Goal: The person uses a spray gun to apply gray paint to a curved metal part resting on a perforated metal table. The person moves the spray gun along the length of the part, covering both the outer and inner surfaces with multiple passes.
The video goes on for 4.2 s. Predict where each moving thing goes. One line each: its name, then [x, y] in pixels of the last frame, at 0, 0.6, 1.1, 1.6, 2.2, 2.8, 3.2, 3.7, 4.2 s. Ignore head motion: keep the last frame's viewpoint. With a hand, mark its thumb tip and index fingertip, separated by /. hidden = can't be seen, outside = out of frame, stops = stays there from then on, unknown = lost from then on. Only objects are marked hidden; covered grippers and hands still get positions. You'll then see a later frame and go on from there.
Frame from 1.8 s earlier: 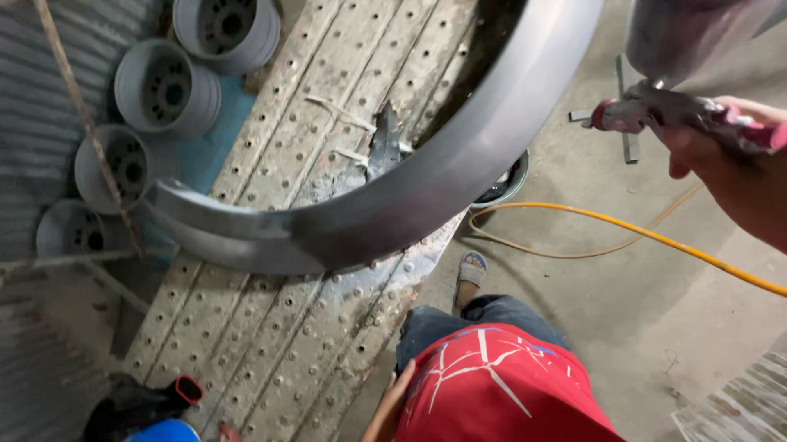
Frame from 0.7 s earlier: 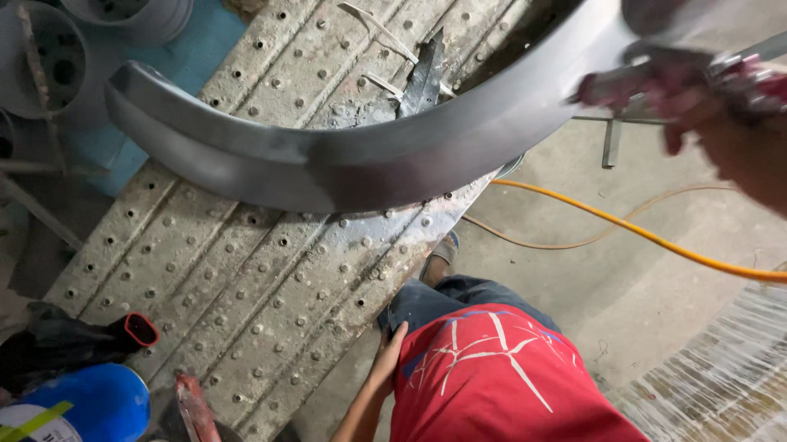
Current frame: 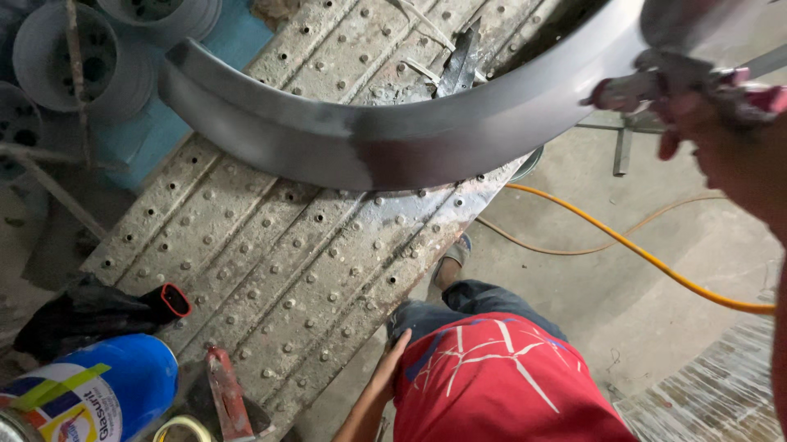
spray gun with metal cup: [676, 76] [474, 111] [682, 105] [605, 180] [697, 219] [516, 264] [694, 262] [533, 281] [639, 269]
orange air hose: [627, 243] [557, 257] [611, 278] [583, 298] [594, 317] [644, 300] [607, 320] [566, 304] [589, 291]
left hand: [407, 331]/[426, 337] [392, 339]/[404, 336] [389, 335]/[398, 331] [386, 334]/[397, 334] [384, 332]/[379, 333] [387, 334]/[383, 331] stops
right hand: [657, 89]/[644, 112] [483, 152]/[499, 171] [681, 132]/[674, 160] [601, 218]/[591, 229] [673, 246]/[655, 249] [526, 310]/[521, 311] [670, 292]/[654, 280] [527, 318]/[526, 321] [613, 298]/[601, 310]

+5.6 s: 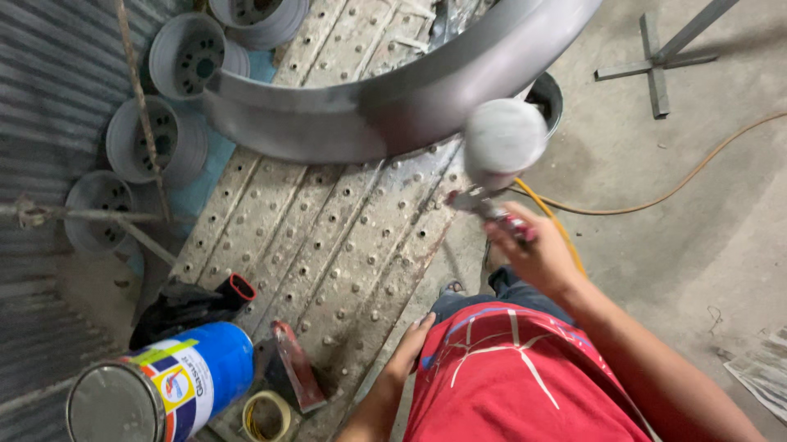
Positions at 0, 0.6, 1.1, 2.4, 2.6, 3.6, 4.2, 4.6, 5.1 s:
spray gun with metal cup: [492, 196] [679, 102] [735, 18] [347, 272] [352, 284] [371, 333] [359, 320] [205, 299] outside
orange air hose: [556, 223] [632, 194] [659, 163] [474, 386] [478, 400] outside [495, 390] [440, 365] [318, 376]
left hand: [430, 313]/[441, 314] [425, 301]/[429, 306] [426, 297]/[432, 301] [332, 365]/[327, 341] [347, 372]/[349, 362] [455, 371]/[441, 338] [385, 371]/[354, 328] [217, 324]/[216, 284] outside
right hand: [491, 228]/[493, 222] [658, 136]/[648, 155] [716, 41]/[711, 68] [388, 302]/[384, 293] [406, 313]/[413, 311] [384, 367]/[370, 365] [383, 366]/[357, 323] [404, 371]/[397, 337] [478, 337]/[481, 333]

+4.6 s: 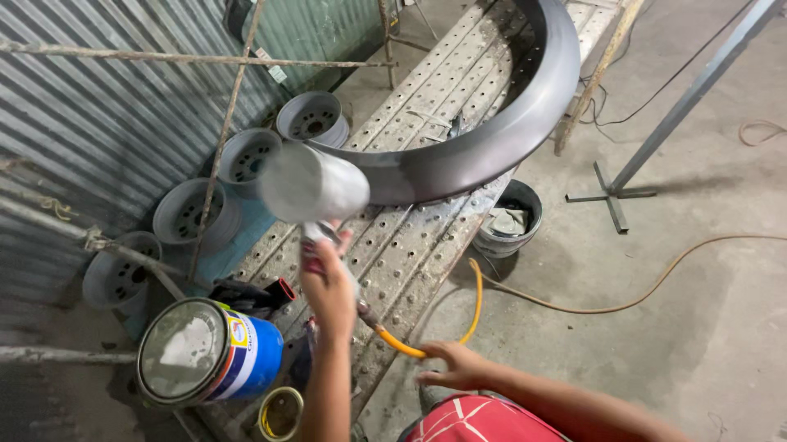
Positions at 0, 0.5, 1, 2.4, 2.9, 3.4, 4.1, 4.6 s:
spray gun with metal cup: [320, 225] [202, 127] [267, 134] [263, 108] [312, 113] [336, 119] [265, 132] [334, 143]
orange air hose: [461, 340] [347, 364] [344, 385] [340, 341] [327, 353] [334, 365] [350, 345] [361, 377]
left hand: [324, 240]/[326, 221] [183, 131]/[207, 142] [248, 121]/[261, 143] [252, 95]/[255, 115] [299, 102]/[300, 124] [321, 109]/[325, 130] [254, 127]/[263, 149] [317, 140]/[330, 160]
right hand: [421, 378]/[415, 351] [483, 381]/[486, 379] [480, 378]/[472, 370] [464, 379]/[467, 374] [471, 385]/[470, 377] [482, 389]/[484, 387] [490, 375]/[497, 373] [508, 380]/[514, 378]

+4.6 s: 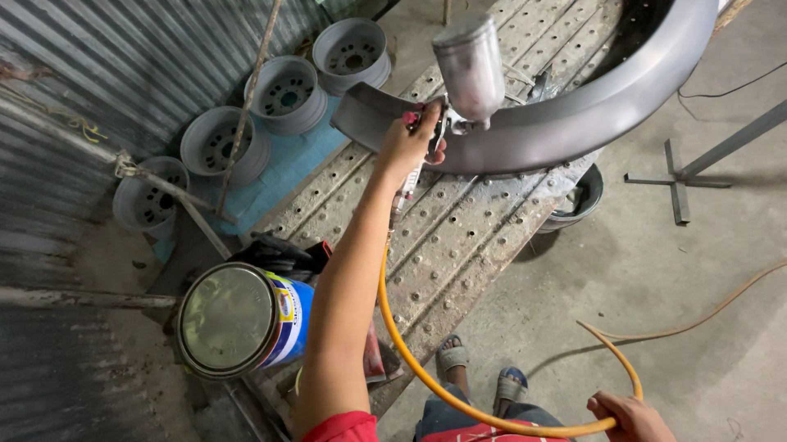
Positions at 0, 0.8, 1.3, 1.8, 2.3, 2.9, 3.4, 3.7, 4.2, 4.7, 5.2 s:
spray gun with metal cup: [453, 113] [320, 102] [418, 170] [484, 280] [602, 340] [724, 337] [773, 251] [780, 249] [762, 241] [759, 237] [763, 230]
curved gray fender flare: [633, 96] [633, 96] [633, 96] [633, 96] [633, 96] [633, 96] [632, 108] [622, 109] [631, 97] [629, 102] [637, 105]
orange air hose: [443, 393] [464, 356] [476, 417] [623, 370] [654, 410] [655, 316] [699, 268] [702, 253] [696, 248] [682, 235] [691, 231]
left hand: [433, 107]/[439, 132] [314, 103]/[323, 128] [408, 175]/[418, 180] [508, 270]/[501, 256] [633, 377]/[619, 328] [631, 222]/[618, 215] [596, 79]/[580, 90] [599, 75]/[572, 96] [606, 70]/[579, 98] [606, 75]/[587, 103] [622, 59]/[587, 88]
right hand: [590, 408]/[598, 406] [577, 401]/[580, 400] [594, 401]/[587, 392] [540, 377]/[541, 332] [580, 358]/[586, 342] [686, 339]/[669, 333] [742, 263]/[717, 263] [757, 260]/[734, 264] [746, 254]/[724, 259] [744, 246]/[724, 255] [746, 238]/[727, 246]

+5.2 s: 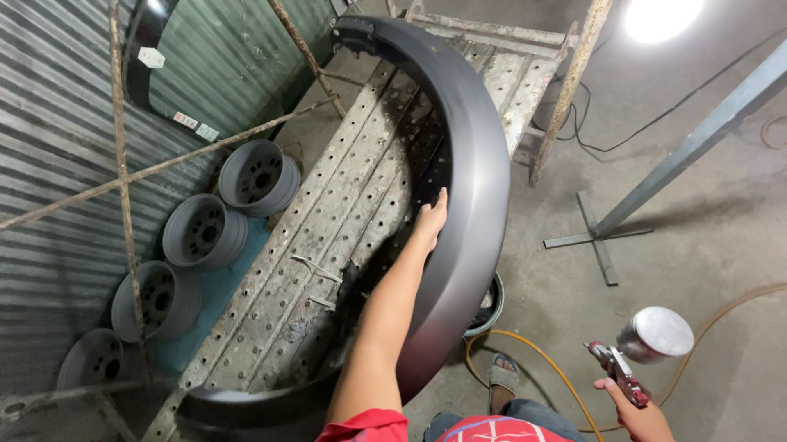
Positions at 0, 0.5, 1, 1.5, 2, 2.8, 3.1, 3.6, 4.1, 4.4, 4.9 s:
spray gun with metal cup: [623, 360] [627, 371] [624, 375] [633, 370] [636, 344] outside outside outside outside outside outside
curved gray fender flare: [473, 233] [478, 238] [474, 243] [481, 233] [490, 241] stops
orange air hose: [553, 366] [551, 365] [550, 366] [556, 366] [565, 363] outside outside outside outside outside outside
left hand: [444, 190]/[434, 208] [447, 178]/[439, 198] [442, 171]/[437, 192] [445, 165]/[445, 184] [432, 174]/[431, 181] outside outside outside outside outside outside
right hand: [602, 377]/[592, 378] [606, 388]/[600, 387] [601, 389]/[593, 390] [611, 385]/[603, 387] [618, 360]/[609, 369] outside outside outside outside outside outside

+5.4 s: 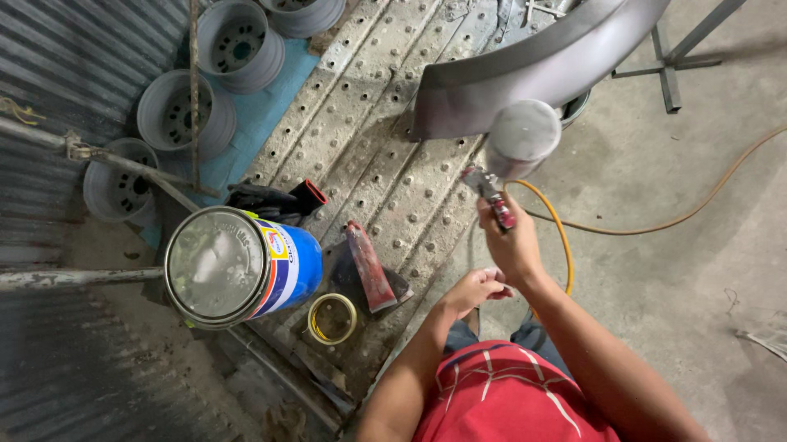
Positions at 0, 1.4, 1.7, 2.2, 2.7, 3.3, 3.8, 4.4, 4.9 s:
spray gun with metal cup: [498, 184] [597, 169] [595, 171] [666, 117] [720, 80] [578, 119] outside [563, 48] outside
orange air hose: [562, 233] [544, 183] [545, 176] [626, 181] [656, 185] [542, 174] [672, 177] [603, 178] [606, 156]
left hand: [503, 286]/[511, 285] [471, 303]/[482, 303] [458, 308]/[468, 307] [446, 309]/[452, 309] [452, 310]/[457, 309] [453, 307]/[459, 307] [453, 306]/[458, 306] [458, 304]/[464, 305] [461, 306]/[465, 308]
right hand: [479, 203]/[484, 208] [573, 184]/[561, 193] [574, 188]/[563, 209] [643, 138]/[634, 156] [689, 106]/[677, 119] [569, 155]/[566, 164] [766, 39]/[743, 68] [546, 74]/[554, 112] outside/[514, 5]

